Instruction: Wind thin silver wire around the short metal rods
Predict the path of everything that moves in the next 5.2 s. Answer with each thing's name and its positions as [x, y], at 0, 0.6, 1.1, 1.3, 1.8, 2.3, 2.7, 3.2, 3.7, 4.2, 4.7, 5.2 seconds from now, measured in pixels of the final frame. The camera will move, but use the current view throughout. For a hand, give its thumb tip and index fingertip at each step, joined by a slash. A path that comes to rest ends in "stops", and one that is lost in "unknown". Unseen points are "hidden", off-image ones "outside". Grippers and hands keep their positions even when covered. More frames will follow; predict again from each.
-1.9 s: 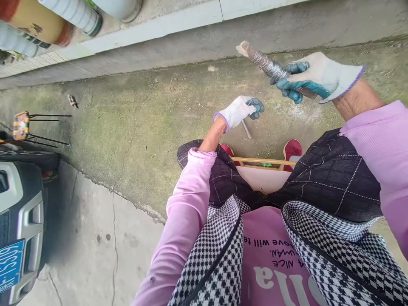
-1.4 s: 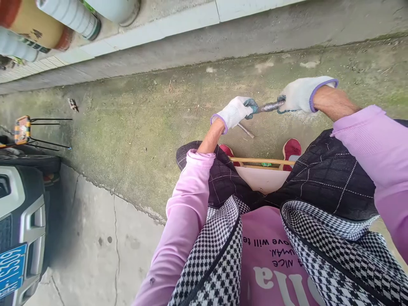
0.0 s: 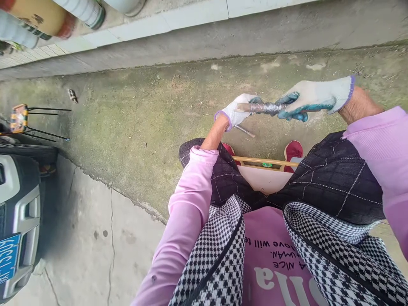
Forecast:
thick wire-wrapped rod: [270, 108] [272, 105] [270, 72] [283, 62] [279, 58] [273, 72] [263, 117] [240, 93] [259, 113] [255, 105] [274, 90] [272, 115]
thin wire-wrapped rod: [244, 131] [247, 132] [252, 122] [270, 124] [304, 122] [265, 124] [314, 128] [262, 108] [316, 134] [264, 128] [291, 131] [262, 130]
left hand: [257, 113]/[259, 114] [255, 109]/[259, 112] [257, 88]/[261, 88] [275, 72]/[277, 73] [297, 44]/[286, 52] [286, 79]/[281, 78] [255, 124]/[262, 119] [243, 101]/[244, 97] [256, 126]/[263, 120] [254, 112]/[258, 108] [272, 105]/[277, 99] [262, 126]/[271, 123]
right hand: [278, 115]/[277, 116] [278, 111]/[285, 111] [271, 89]/[274, 87] [271, 80]/[280, 81] [288, 58]/[281, 59] [273, 93]/[272, 96] [281, 95]/[278, 98] [267, 103]/[265, 108] [275, 101]/[277, 103] [286, 111]/[281, 115] [285, 105]/[280, 110] [291, 99]/[290, 102]

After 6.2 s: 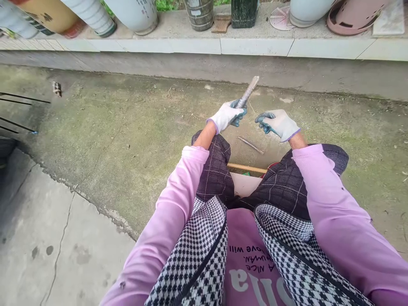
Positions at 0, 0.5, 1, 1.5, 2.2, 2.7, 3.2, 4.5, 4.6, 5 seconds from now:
thick wire-wrapped rod: [240, 105] [251, 119] [241, 132] [245, 115] [242, 100] [234, 97] [229, 94] [233, 108] [235, 121] [252, 120]
thin wire-wrapped rod: [251, 145] [248, 149] [250, 147] [249, 151] [251, 153] [252, 155] [252, 153] [255, 154] stops
left hand: [244, 117]/[246, 112] [247, 132]/[255, 126] [234, 138]/[240, 137] [241, 126]/[246, 123] [249, 115]/[250, 107] [244, 105]/[242, 98] [241, 99]/[236, 93] [229, 117]/[234, 112] [228, 127]/[235, 125] [244, 131]/[251, 127]
right hand: [252, 123]/[257, 123] [262, 118]/[264, 118] [259, 126]/[259, 126] [252, 130]/[255, 127] [253, 116]/[257, 119] [255, 102]/[260, 114] [252, 125]/[254, 125] [252, 127]/[255, 129] [254, 125]/[257, 127] [257, 128]/[257, 130]

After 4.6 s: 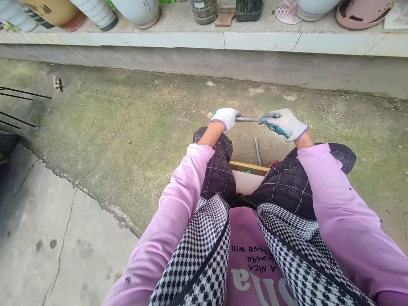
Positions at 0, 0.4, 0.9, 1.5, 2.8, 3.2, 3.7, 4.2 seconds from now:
thick wire-wrapped rod: [238, 118] [255, 118] [247, 133] [238, 130] [237, 116] [249, 125] [240, 128] [244, 105]
thin wire-wrapped rod: [258, 152] [258, 152] [258, 152] [256, 154] [261, 150] [262, 150] [266, 147] [267, 145]
left hand: [231, 124]/[237, 122] [247, 129]/[253, 124] [240, 138]/[246, 137] [231, 132]/[239, 131] [233, 122]/[238, 118] [241, 132]/[249, 129] [233, 127]/[238, 128] [239, 118]/[244, 111]
right hand: [257, 122]/[260, 124] [260, 126]/[260, 127] [260, 123]/[263, 123] [258, 127]/[260, 127] [252, 132]/[251, 132] [255, 123]/[259, 123] [253, 128]/[256, 127] [251, 128]/[252, 127]

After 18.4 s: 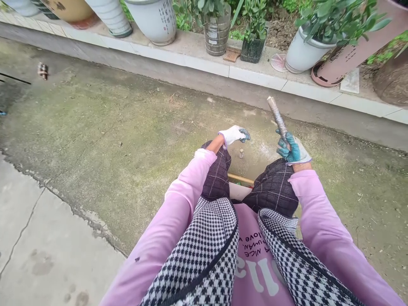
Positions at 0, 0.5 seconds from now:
thick wire-wrapped rod: [282, 127] [265, 139]
right hand: [280, 134]/[273, 134] [259, 142]/[262, 141]

